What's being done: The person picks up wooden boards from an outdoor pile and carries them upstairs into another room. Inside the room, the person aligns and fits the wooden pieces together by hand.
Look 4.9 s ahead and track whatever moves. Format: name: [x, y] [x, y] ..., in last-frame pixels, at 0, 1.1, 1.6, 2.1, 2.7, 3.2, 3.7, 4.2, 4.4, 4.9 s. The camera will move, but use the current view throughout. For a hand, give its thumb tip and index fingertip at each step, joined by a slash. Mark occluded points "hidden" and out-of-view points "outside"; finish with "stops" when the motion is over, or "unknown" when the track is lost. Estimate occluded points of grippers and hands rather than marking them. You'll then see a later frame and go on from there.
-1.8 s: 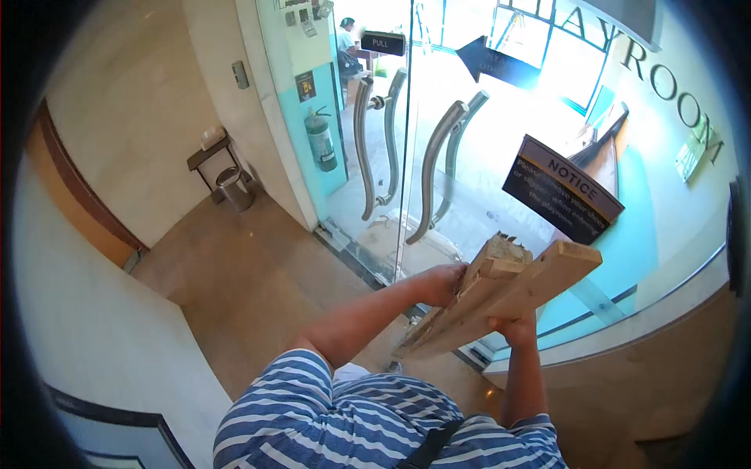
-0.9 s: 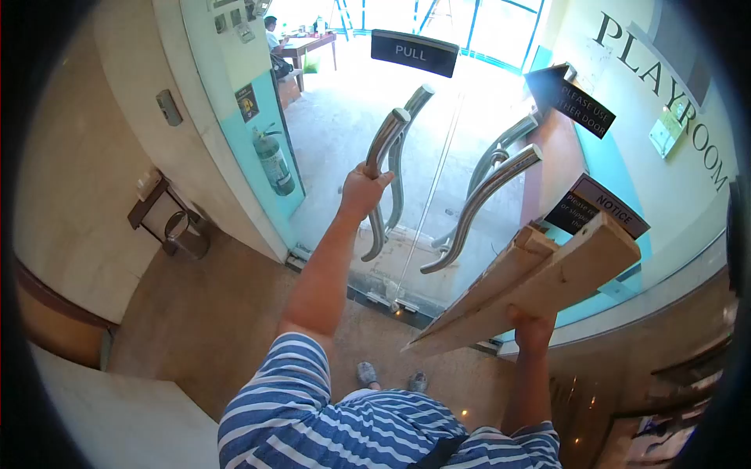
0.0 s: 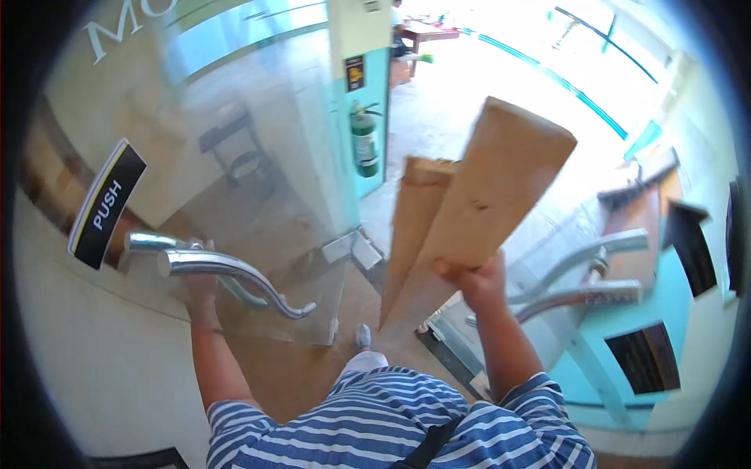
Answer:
glass door with curved metal handle: [241, 211] [194, 197] [223, 171] [262, 224] hidden hidden hidden hidden hidden hidden
thick worn wooden beam: [408, 229] [418, 143] [447, 112] [487, 75] [545, 74] [562, 83] [573, 89] [586, 89] [591, 87] [593, 78]
smooth flat wooden plank: [475, 211] [424, 101] [457, 83] [500, 75] [555, 78] [569, 87] [576, 92] [589, 91] [594, 88] [597, 80]
left hand: [210, 244]/[207, 249] [193, 264]/[179, 272] [197, 237]/[182, 235] [262, 316]/[252, 325] [423, 152]/[414, 154] [431, 135]/[426, 137] [502, 94]/[497, 94] [499, 101]/[494, 102] [513, 104]/[508, 105] [585, 77]/[584, 78]
right hand: [439, 269]/[441, 254] [453, 58]/[453, 57] [477, 58]/[476, 57] [504, 66]/[506, 65] [556, 74]/[555, 75] [570, 84]/[572, 84] [578, 89]/[583, 91] [592, 87]/[596, 90] [597, 85]/[601, 87] [596, 80]/[599, 79]

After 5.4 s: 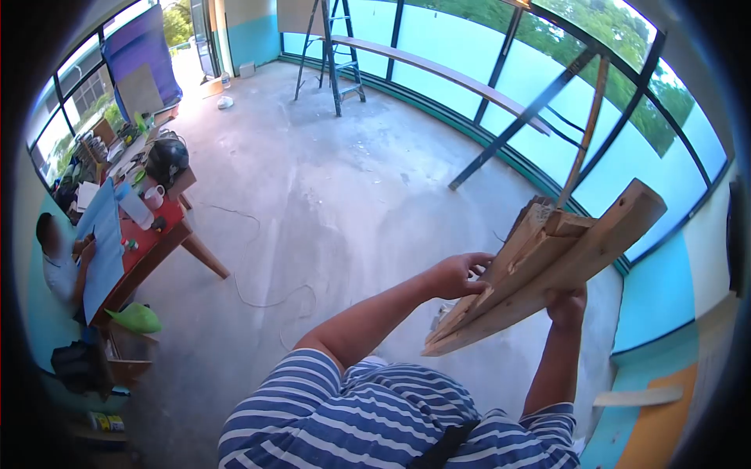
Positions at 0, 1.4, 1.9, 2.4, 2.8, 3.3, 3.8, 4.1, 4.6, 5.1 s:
thick worn wooden beam: [507, 264] [405, 57] stops
smooth flat wooden plank: [557, 276] [474, 96] [457, 86] [439, 82] [438, 84] [437, 87] [438, 88] [431, 84] [388, 65] [361, 51]
wooden board with splintered edge: hidden [464, 93] [449, 84] [433, 81] [432, 83] [431, 85] [432, 86] [424, 82] [378, 64] [350, 50]
left hand: [488, 289]/[494, 258] [404, 54]/[406, 51] stops
right hand: [550, 290]/[560, 255] [468, 95]/[472, 96] [451, 85]/[455, 87] [434, 80]/[439, 83] unknown

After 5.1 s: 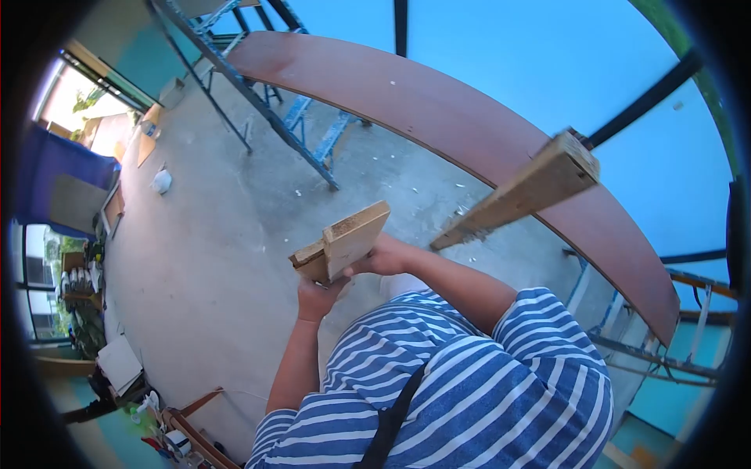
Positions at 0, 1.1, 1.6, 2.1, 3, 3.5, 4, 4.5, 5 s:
thick worn wooden beam: [522, 193] [522, 193] [518, 190] [587, 263] [623, 282] [592, 315] stops
smooth flat wooden plank: [354, 240] [283, 151] [302, 145] [344, 150] [413, 168] [443, 184] [427, 181] [407, 176] [389, 156]
wooden board with splintered edge: [312, 263] [262, 143] [276, 137] [317, 138] [387, 151] [414, 167] [408, 194] [391, 181] [369, 138]
left hand: [346, 279]/[328, 260] [273, 168]/[268, 155] [292, 165]/[290, 147] [331, 169]/[329, 150] [405, 188]/[404, 164] [427, 197]/[426, 180] [404, 199]/[408, 191] [383, 180]/[388, 179] [362, 140]/[365, 137]
right hand: [348, 271]/[337, 249] [500, 202]/[544, 237] [540, 160]/[587, 185] [625, 247]/[649, 273] [652, 272]/[668, 294] [598, 233]/[624, 231] [428, 189]/[434, 183] [407, 184]/[411, 178] [389, 162]/[397, 151]

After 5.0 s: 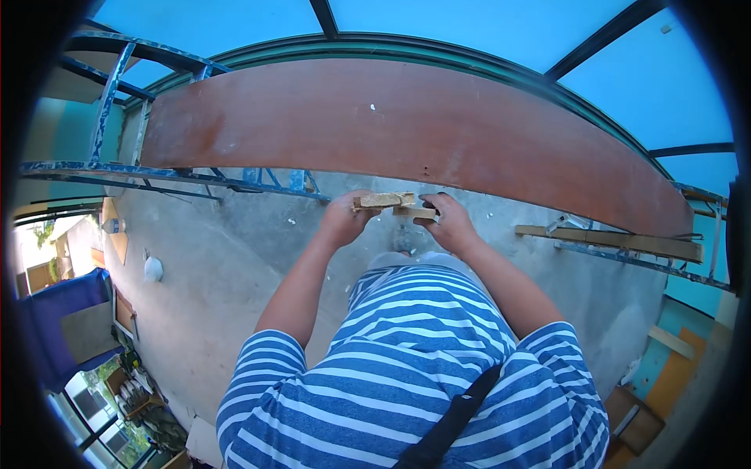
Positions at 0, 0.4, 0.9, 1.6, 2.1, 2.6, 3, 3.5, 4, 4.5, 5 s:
smooth flat wooden plank: [415, 213] [407, 208] [412, 215] [354, 259] [205, 353] [141, 345] [97, 298] [72, 221] [78, 138] [109, 70] [154, 26]
wooden board with splintered edge: [383, 200] [369, 184] [401, 194] [319, 222] [152, 323] [106, 329] [67, 277] [57, 195] [69, 114] [112, 38] outside
left hand: [377, 209]/[376, 200] [376, 203]/[374, 191] [395, 217]/[380, 186] [347, 261]/[322, 242] [194, 356]/[178, 347] [132, 347]/[130, 344] [88, 291]/[89, 291] [63, 217]/[61, 210] [76, 145]/[76, 135] [102, 82]/[110, 62] [142, 34]/[154, 15]
right hand: [419, 222]/[421, 202] [414, 214]/[415, 189] [419, 222]/[417, 201] [359, 257]/[348, 231] [193, 331]/[181, 321] [126, 330]/[121, 324] [91, 297]/[82, 272] [75, 218]/[71, 195] [78, 150]/[81, 126] [107, 74]/[117, 59] [156, 33]/[165, 18]

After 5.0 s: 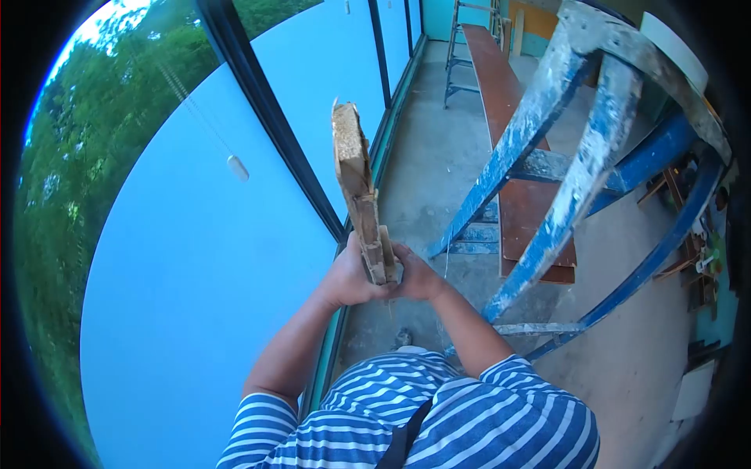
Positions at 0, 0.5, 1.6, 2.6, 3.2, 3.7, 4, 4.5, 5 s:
smooth flat wooden plank: [388, 260] [397, 177] hidden [473, 152] [473, 155] [474, 154] [472, 145] [467, 132] [463, 120]
wooden board with splintered edge: [360, 193] [441, 133] [493, 153] [495, 152] [495, 155] [495, 156] [496, 153] [493, 150] [488, 119]
left hand: [391, 290]/[380, 234] [421, 173]/[416, 144] [473, 147]/[485, 144] [477, 150]/[487, 148] [476, 154]/[485, 150] [476, 152]/[486, 150] [476, 150]/[487, 149] [474, 149]/[486, 148] [470, 116]/[478, 116]
right hand: [382, 290]/[384, 236] [410, 158]/[424, 148] [472, 149]/[483, 154] [481, 149]/[488, 157] [480, 152]/[489, 159] [479, 152]/[487, 158] [479, 148]/[489, 153] [476, 151]/[502, 143] [484, 131]/[509, 120]

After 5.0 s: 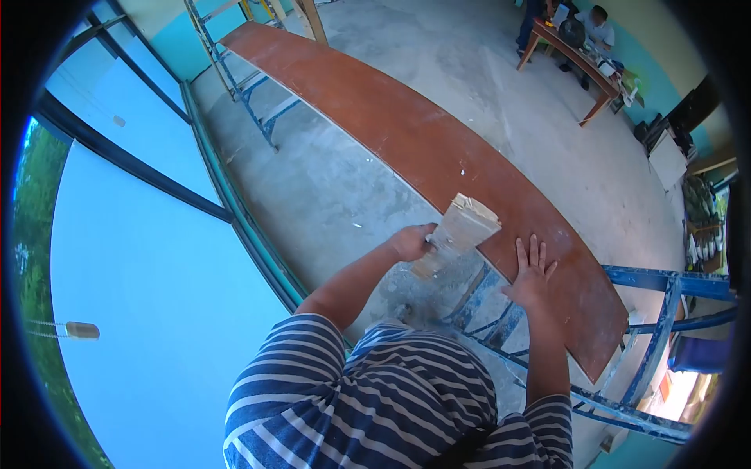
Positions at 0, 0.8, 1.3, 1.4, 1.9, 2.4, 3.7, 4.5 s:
smooth flat wooden plank: [429, 263] [415, 241] [421, 230] [422, 228] [428, 218] [426, 219] stops
wooden board with splintered edge: [461, 230] [452, 215] [450, 231] [443, 232] [406, 200] [392, 198] [375, 184] [383, 176]
left hand: [432, 248]/[437, 230] [417, 228]/[426, 213] [413, 221]/[422, 209] [412, 220]/[421, 210] [405, 220]/[405, 214] [397, 218]/[399, 212] [379, 201]/[389, 189] [377, 191]/[387, 182]
right hand: [507, 293]/[523, 241] [442, 240]/[461, 214] [432, 246]/[443, 239] [427, 247]/[436, 239] [433, 236]/[438, 226] [432, 239]/[439, 226] [425, 232]/[431, 224] [419, 223]/[426, 223]

